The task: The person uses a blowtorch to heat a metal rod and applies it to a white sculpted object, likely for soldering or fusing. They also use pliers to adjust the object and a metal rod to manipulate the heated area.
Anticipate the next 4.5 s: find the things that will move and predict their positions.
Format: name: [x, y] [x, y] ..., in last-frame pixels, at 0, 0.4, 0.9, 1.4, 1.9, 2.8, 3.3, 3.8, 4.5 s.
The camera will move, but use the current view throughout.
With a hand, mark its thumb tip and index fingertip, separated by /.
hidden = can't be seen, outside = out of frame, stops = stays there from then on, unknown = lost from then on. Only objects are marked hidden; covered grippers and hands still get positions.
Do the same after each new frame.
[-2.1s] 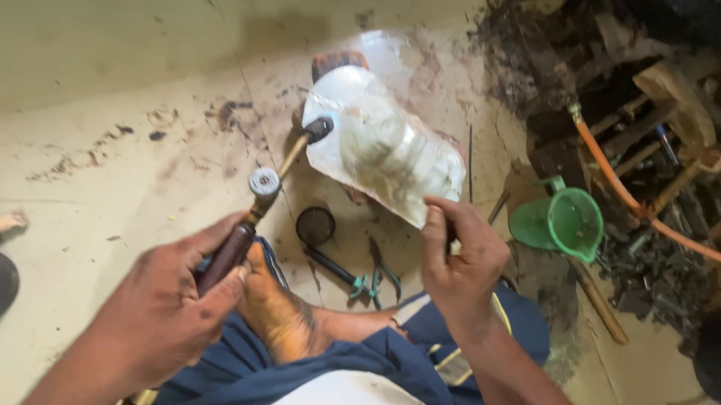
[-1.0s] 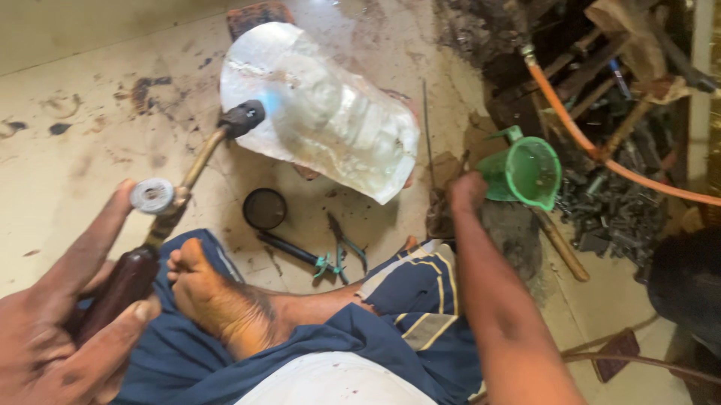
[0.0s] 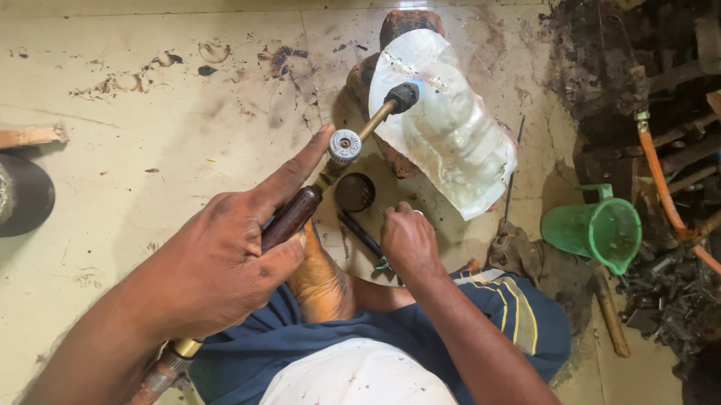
brass blowtorch with dark handle: [315, 189] [310, 190] [302, 193] [299, 186] [308, 190] [312, 189] [296, 163] [303, 176] [309, 179]
metal tweezers: [410, 208] [371, 201] [370, 195] [371, 198] [367, 199] [467, 177] [447, 89] [440, 85] [442, 85]
left hand: [297, 239]/[319, 137] [285, 245]/[317, 132] [287, 243]/[314, 130] [282, 241]/[303, 130] [294, 242]/[312, 139] [304, 235]/[322, 120] [296, 215]/[286, 104] [295, 229]/[296, 123] [298, 232]/[307, 124]
right hand: [389, 225]/[392, 225] [382, 214]/[381, 208] [381, 211]/[383, 208] [383, 205]/[387, 202] [377, 203]/[380, 200] [477, 198]/[481, 187] [465, 113]/[470, 114] [465, 102]/[470, 114] [470, 98]/[468, 105]

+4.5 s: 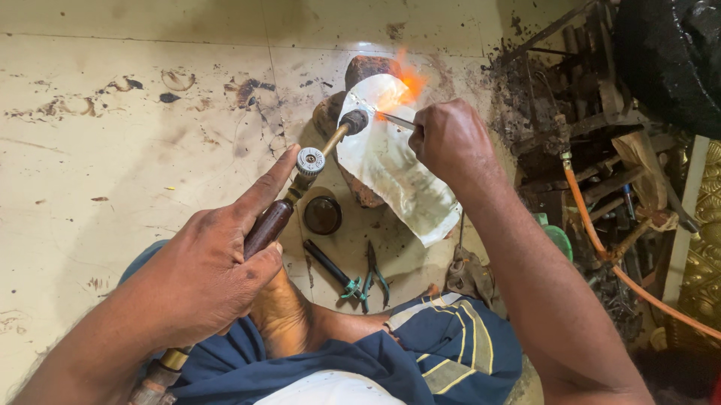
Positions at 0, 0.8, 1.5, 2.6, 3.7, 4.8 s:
brass blowtorch with dark handle: [287, 201] [280, 195] [283, 199] [273, 194] [271, 197] [257, 206]
metal tweezers: [403, 123] [398, 122] [415, 136] [397, 265] [391, 263] [400, 271]
long thin metal rod: [462, 226] [462, 226] [462, 226] [462, 226] [462, 226] [491, 211]
left hand: [275, 251]/[286, 152] [271, 243]/[275, 147] [273, 247]/[282, 147] [272, 238]/[271, 149] [273, 236]/[266, 153] [247, 250]/[247, 165]
right hand: [425, 135]/[424, 140] [418, 133]/[421, 140] [435, 154]/[443, 160] [416, 277]/[415, 279] [403, 280]/[404, 280] [454, 242]/[463, 233]

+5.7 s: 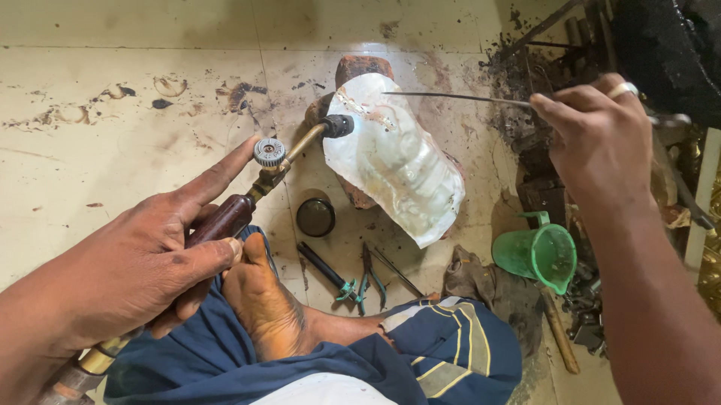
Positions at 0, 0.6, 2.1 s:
long thin metal rod: [524, 105] [512, 83] [499, 71]
right hand: [556, 110]/[537, 104] [540, 76]/[521, 77] [517, 68]/[509, 73]

